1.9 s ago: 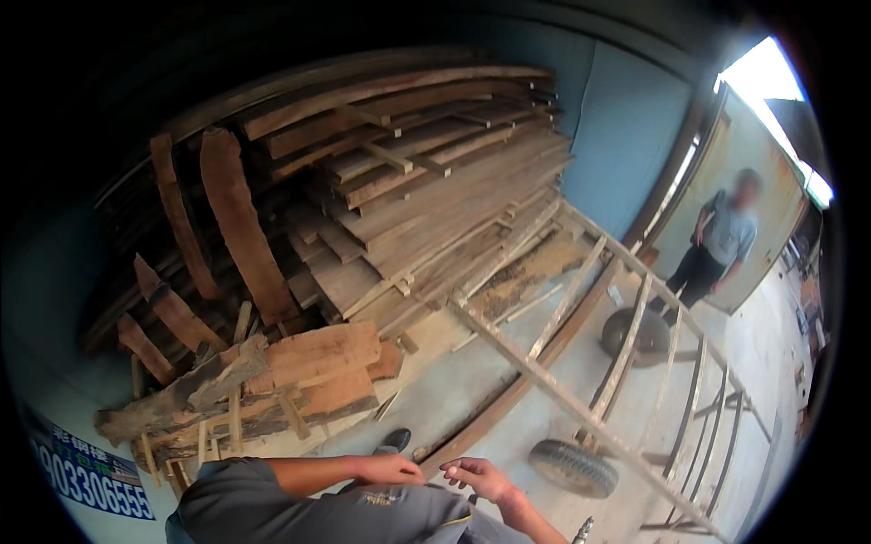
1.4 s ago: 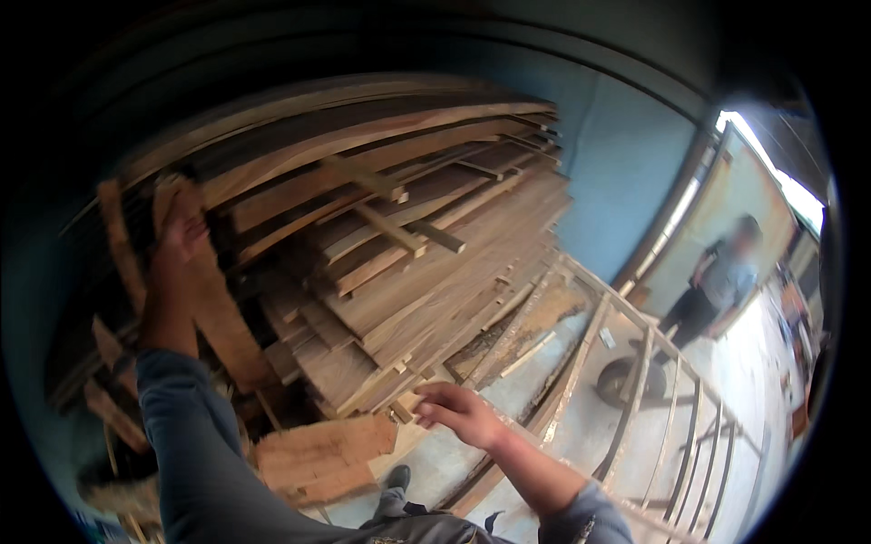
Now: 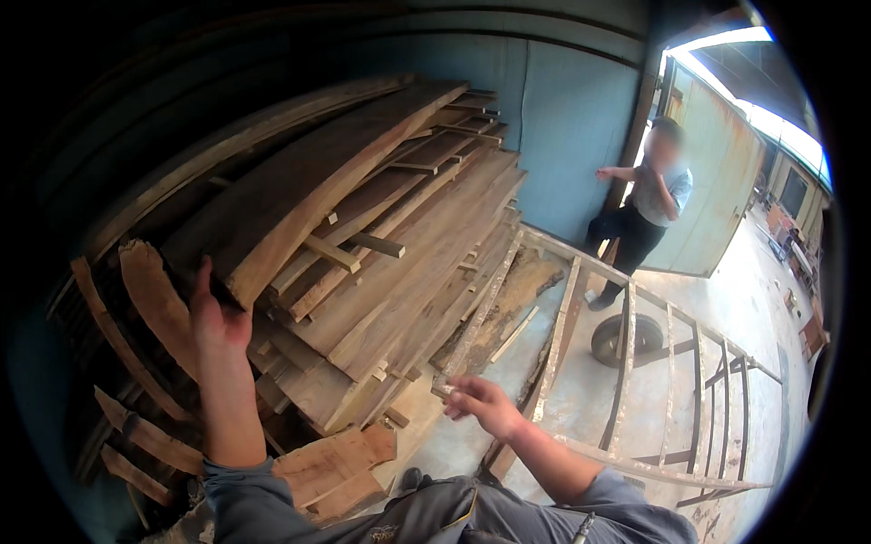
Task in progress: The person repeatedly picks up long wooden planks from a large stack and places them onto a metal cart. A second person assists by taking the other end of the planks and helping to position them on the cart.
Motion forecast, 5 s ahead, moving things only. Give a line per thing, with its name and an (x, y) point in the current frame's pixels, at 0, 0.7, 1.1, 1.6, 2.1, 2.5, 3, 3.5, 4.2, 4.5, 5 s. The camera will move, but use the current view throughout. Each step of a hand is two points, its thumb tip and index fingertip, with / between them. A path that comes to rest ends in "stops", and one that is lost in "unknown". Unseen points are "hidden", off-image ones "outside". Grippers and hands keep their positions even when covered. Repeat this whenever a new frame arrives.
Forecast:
long wide wooden plank with a knot at one end: (327, 169) (323, 174) (320, 164) (377, 186) (442, 202) (431, 204) (426, 209) (437, 209) (451, 212) (451, 213) (472, 229)
left hand: (203, 262)/(219, 251) (176, 272)/(209, 259) (190, 246)/(212, 235) (277, 300)/(293, 274) (375, 344)/(360, 324) (371, 376)/(349, 360) (322, 337)/(340, 350) (345, 338)/(344, 345) (370, 353)/(368, 358) (373, 356)/(373, 359) (394, 392)/(399, 395)
right hand: (456, 396)/(449, 383) (264, 260)/(270, 278) (255, 247)/(249, 263) (429, 269)/(397, 280) (491, 339)/(468, 340) (464, 361)/(442, 366) (450, 369)/(431, 374) (455, 369)/(436, 375) (473, 380)/(453, 387) (475, 383)/(457, 385) (507, 411)/(486, 417)

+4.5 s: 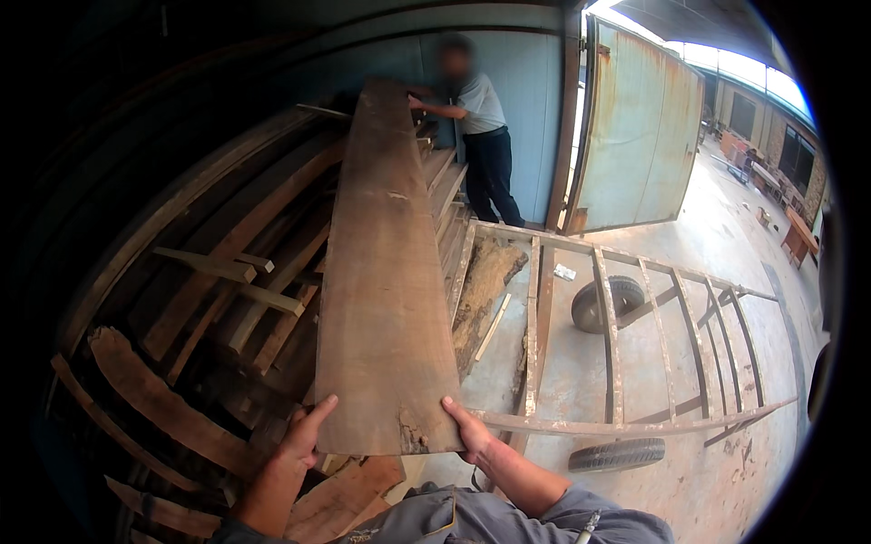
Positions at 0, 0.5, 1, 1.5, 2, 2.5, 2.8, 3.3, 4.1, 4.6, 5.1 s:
long wide wooden plank with a knot at one end: (381, 234) (405, 246) (475, 279) (492, 275) (475, 289) (488, 305) (545, 331) (627, 369) (668, 408) (657, 405) (652, 403)
left hand: (333, 399)/(339, 399) (363, 430)/(373, 429) (456, 474)/(456, 467) (474, 472)/(473, 471) (440, 479)/(440, 473) (454, 502)/(451, 493) (506, 521)/(500, 516) (588, 535)/(577, 532) outside stops
right hand: (448, 400)/(433, 404) (487, 422)/(469, 429) (567, 441)/(543, 446) (579, 442)/(556, 447) (547, 455)/(525, 461) (559, 479)/(537, 484) (596, 491)/(572, 496) (660, 501)/(637, 506) (686, 520)/(667, 528) stops

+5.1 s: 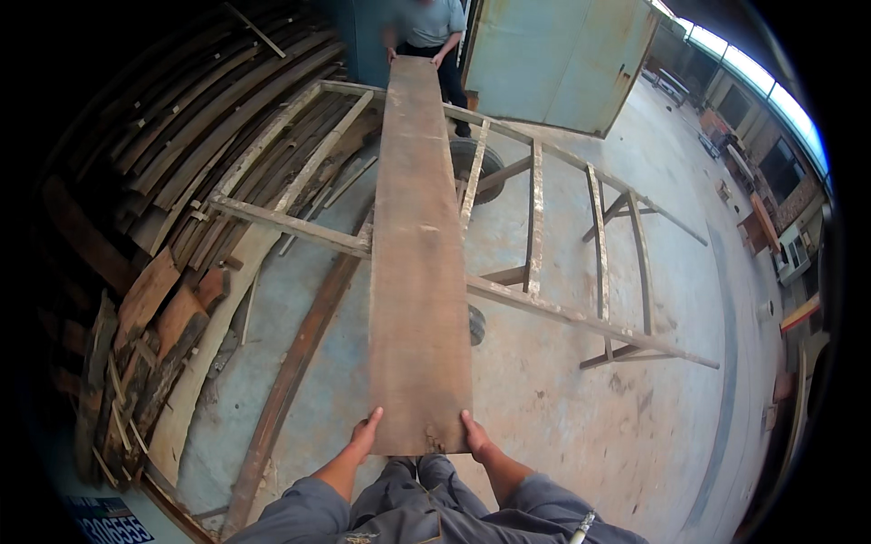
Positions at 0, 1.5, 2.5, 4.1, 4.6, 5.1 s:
long wide wooden plank with a knot at one end: (418, 231) (605, 292) (617, 288) (620, 274) (617, 283) (618, 284)
left hand: (378, 410)/(377, 421) (576, 443)/(554, 454) (588, 425)/(562, 437) (527, 441)/(513, 448) (490, 467)/(482, 470) (491, 465)/(483, 465)
right hand: (465, 411)/(454, 421) (633, 433)/(614, 442) (620, 434)/(601, 442) (609, 442)/(610, 448) stops

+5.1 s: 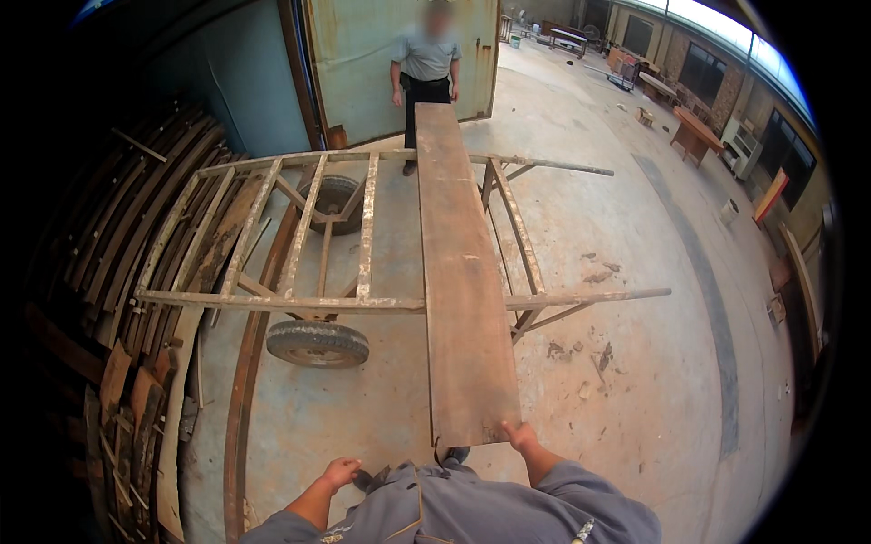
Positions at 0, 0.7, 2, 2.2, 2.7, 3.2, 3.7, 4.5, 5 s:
left hand: (361, 461)/(361, 463) (360, 461)/(361, 462) (357, 465)/(358, 469) (358, 462)/(360, 466) (356, 471)/(357, 475) (388, 458)/(386, 464) (436, 428)/(430, 438) (432, 415)/(434, 426) (427, 418)/(428, 430)
right hand: (503, 424)/(519, 428) (502, 423)/(520, 429) (501, 423)/(520, 427) (501, 424)/(520, 426) (510, 425)/(532, 426) (512, 419)/(524, 422) (514, 414)/(512, 422) (514, 411)/(502, 425) (512, 414)/(501, 427)

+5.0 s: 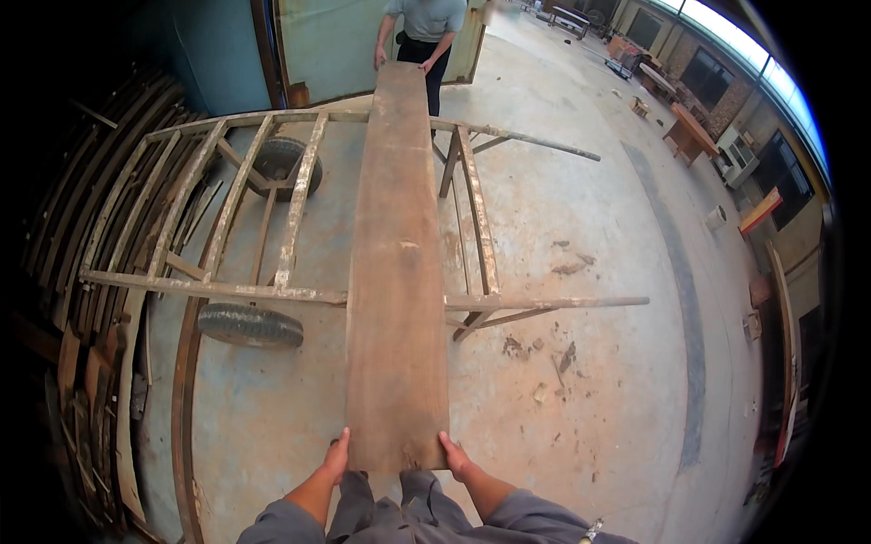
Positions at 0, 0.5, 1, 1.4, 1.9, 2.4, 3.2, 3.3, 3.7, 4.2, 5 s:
long wide wooden plank with a knot at one end: (397, 250) (399, 249) (441, 256) (446, 260) (441, 232) (421, 152) stops
left hand: (346, 430)/(351, 438) (347, 425)/(352, 437) (396, 432)/(397, 444) (418, 445)/(408, 444) (267, 468)/(272, 467) (178, 512)/(185, 515) (10, 294)/(17, 295) unknown
right hand: (443, 433)/(434, 441) (436, 432)/(428, 442) (480, 432)/(476, 442) (489, 435)/(484, 442) (473, 406)/(489, 408) (307, 381)/(323, 380) (87, 300)/(92, 294) (94, 296)/(99, 290) (101, 274)/(109, 272) (99, 270)/(106, 268) (79, 287)/(80, 287)

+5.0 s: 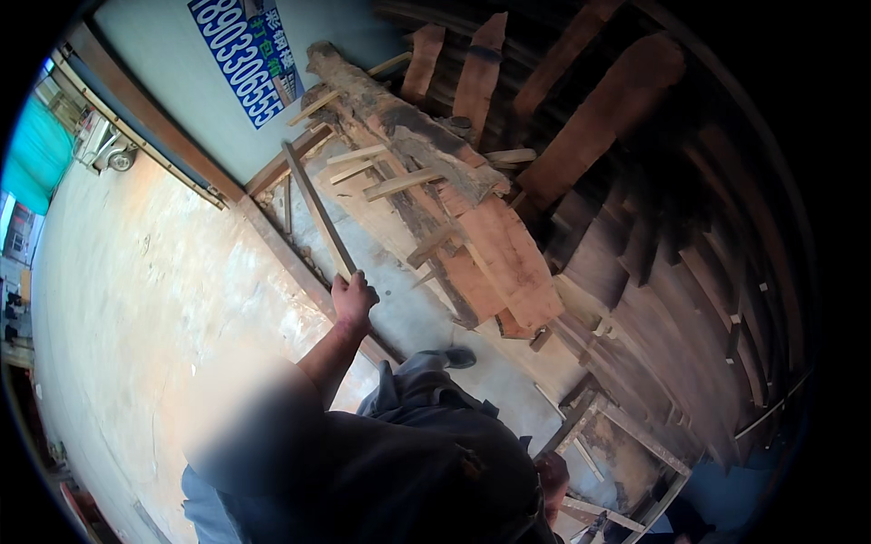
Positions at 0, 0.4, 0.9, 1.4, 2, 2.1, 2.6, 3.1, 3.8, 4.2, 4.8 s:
long dark brown wooden plank: (780, 254) (780, 254) (780, 254) (780, 254) (780, 254) (780, 254) (780, 254) (768, 227) (789, 248) (786, 260) (764, 303)
left hand: (362, 270)/(359, 272) (319, 239)/(326, 249) (516, 204)/(516, 194) (756, 291)/(754, 288) (703, 272)/(704, 264) (683, 212)/(683, 204) (660, 112)/(650, 122) (697, 98)/(683, 103) (708, 103)/(700, 116) (707, 106)/(696, 119) (699, 169)/(680, 183)
right hand: (541, 466)/(548, 455) (540, 458)/(550, 449) (526, 475)/(537, 468) (552, 477)/(557, 476) (499, 512)/(502, 512) (506, 512)/(510, 513) (552, 464)/(555, 466) (565, 454)/(567, 457) (555, 461)/(558, 463) (559, 499)/(559, 500) (670, 358)/(666, 347)

